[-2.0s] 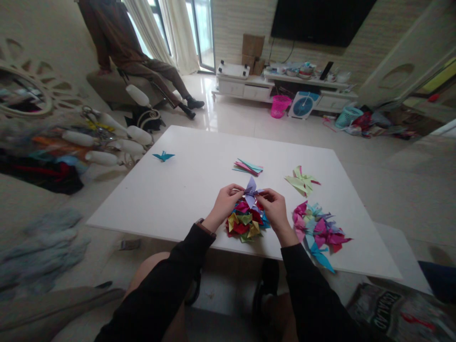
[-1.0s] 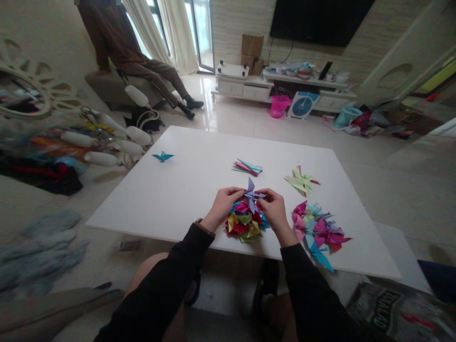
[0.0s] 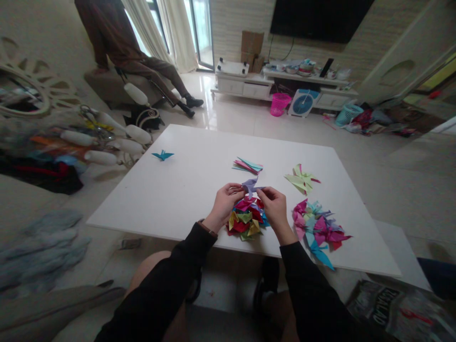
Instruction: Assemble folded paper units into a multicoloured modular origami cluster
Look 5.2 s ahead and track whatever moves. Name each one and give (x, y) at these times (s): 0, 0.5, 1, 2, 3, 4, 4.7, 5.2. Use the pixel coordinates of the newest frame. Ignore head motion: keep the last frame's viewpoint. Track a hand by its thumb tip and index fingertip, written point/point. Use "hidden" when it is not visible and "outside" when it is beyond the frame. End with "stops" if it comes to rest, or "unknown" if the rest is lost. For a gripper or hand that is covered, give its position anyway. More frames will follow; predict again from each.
lavender paper crane: (250, 185) (252, 190) (253, 190) (281, 189) (323, 221) stops
blue paper crane: (162, 156) (162, 156) (162, 156) (162, 156) (162, 156) (162, 156) (246, 183) (247, 174)
left hand: (248, 193)/(241, 188) (250, 195)/(245, 190) (252, 196)/(246, 191) (245, 194)/(237, 188) (234, 187)/(231, 182) (175, 160)/(171, 157) (239, 189)/(234, 185) (245, 181)/(241, 176)
right hand: (256, 189)/(257, 195) (251, 193)/(255, 192) (249, 195)/(255, 191) (288, 191)/(288, 194) (284, 199)/(295, 179) (249, 197)/(253, 180) (254, 198)/(264, 182) (261, 188)/(264, 180)

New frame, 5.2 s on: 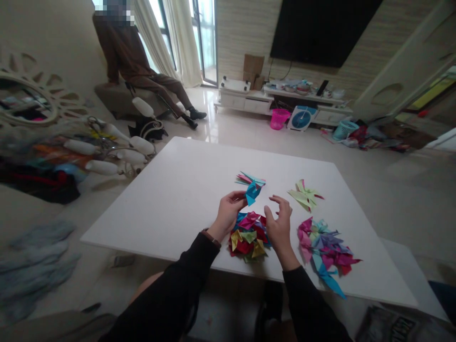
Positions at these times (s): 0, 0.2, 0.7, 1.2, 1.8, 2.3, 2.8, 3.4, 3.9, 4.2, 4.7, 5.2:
blue paper crane: (253, 193) (247, 188) (246, 190) (242, 189) (242, 185) (244, 187) (243, 187) (243, 187) (248, 192) (252, 195) (265, 206) (322, 232)
left hand: (251, 201)/(247, 194) (247, 197)/(242, 192) (246, 198)/(241, 192) (241, 199)/(238, 193) (241, 195)/(239, 188) (243, 197)/(240, 191) stops
right hand: (268, 207)/(270, 199) (258, 208)/(266, 196) (220, 243)/(216, 222) (220, 239)/(213, 221) (222, 232)/(215, 215) (223, 235)/(216, 217) (223, 233)/(216, 217) (223, 233)/(216, 217) (231, 229)/(228, 212) (269, 207)/(270, 201) (273, 206)/(272, 207) (326, 228)/(326, 228)

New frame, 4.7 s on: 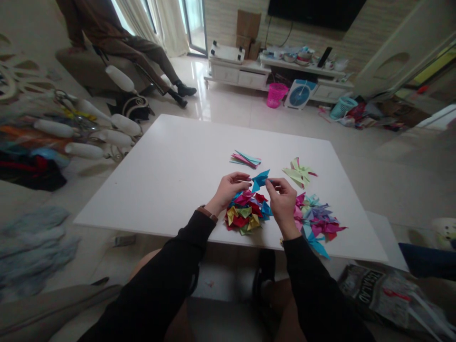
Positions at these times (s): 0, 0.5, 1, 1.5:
blue paper crane: (260, 181) (313, 205) (310, 203) (310, 203)
left hand: (251, 186)/(249, 179) (246, 181)/(244, 176) (241, 183)/(242, 182) (244, 191)/(240, 187)
right hand: (268, 181)/(266, 182) (317, 201)/(317, 202) (275, 202)/(272, 198) (261, 203)/(261, 198)

